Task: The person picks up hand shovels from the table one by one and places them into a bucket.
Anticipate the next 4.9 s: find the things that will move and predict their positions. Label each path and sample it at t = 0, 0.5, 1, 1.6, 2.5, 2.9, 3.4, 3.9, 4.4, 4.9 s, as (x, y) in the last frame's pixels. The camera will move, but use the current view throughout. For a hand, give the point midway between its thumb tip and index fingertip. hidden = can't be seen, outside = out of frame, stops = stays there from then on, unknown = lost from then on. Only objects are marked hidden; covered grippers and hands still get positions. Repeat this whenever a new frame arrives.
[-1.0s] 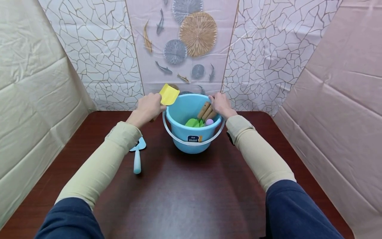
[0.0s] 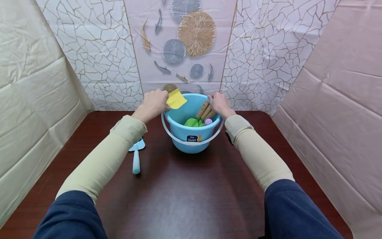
yellow shovel with wooden handle: (174, 100) (176, 102) (179, 105) (182, 110) (186, 116) (187, 119) (187, 121) (187, 123) (187, 125) (188, 126)
left hand: (170, 105) (173, 105) (177, 106) (181, 107) (186, 110) (187, 111) (189, 113) (188, 114) stops

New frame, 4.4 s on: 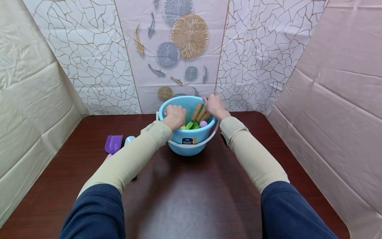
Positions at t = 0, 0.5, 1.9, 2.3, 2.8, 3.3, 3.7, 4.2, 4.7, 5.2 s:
light blue shovel: (130, 141) (130, 141) (130, 141) (130, 141) (130, 141) (130, 141) (130, 141) (133, 151) (134, 147) (136, 137)
left hand: (183, 118) (183, 119) (185, 120) (183, 112) (156, 102) (146, 133) (145, 150) (141, 155) (141, 154) (142, 144)

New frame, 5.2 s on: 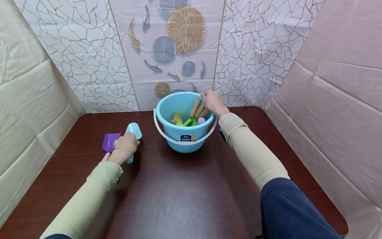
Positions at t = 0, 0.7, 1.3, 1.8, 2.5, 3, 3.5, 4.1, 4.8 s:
light blue shovel: (133, 135) (131, 129) (131, 124) (132, 120) (133, 118) (134, 116) (137, 114) (140, 112) (140, 108)
left hand: (140, 142) (138, 136) (137, 131) (138, 128) (139, 125) (141, 124) (144, 122) (145, 120) (146, 116)

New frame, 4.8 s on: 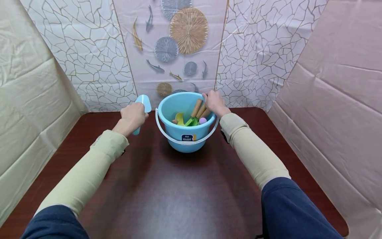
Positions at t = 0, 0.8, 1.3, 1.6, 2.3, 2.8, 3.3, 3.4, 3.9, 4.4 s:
light blue shovel: (142, 108) (149, 100) (158, 97) (163, 100) (173, 102) (179, 104) (183, 106) (183, 107) (187, 112) (187, 116)
left hand: (148, 115) (154, 106) (160, 104) (165, 106) (175, 106) (179, 108) (183, 111) (183, 111) (185, 111) (187, 112)

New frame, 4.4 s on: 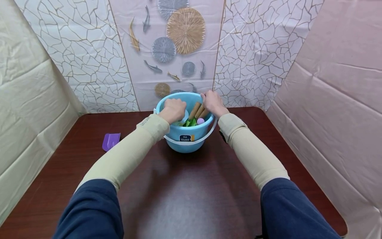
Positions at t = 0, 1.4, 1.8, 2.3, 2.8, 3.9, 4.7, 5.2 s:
left hand: (185, 112) (186, 114) (187, 114) (176, 102) (142, 100) (119, 147) (115, 153) (117, 150)

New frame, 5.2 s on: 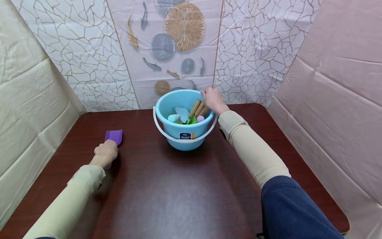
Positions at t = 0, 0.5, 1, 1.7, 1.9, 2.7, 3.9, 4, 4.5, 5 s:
purple shovel with pink handle: (113, 139) (113, 133) (116, 128) (118, 121) (119, 118) (127, 110) (135, 101) (137, 100) (140, 95) (142, 91)
left hand: (117, 148) (119, 141) (121, 137) (124, 129) (125, 126) (131, 119) (139, 109) (139, 108) (142, 104) (145, 101)

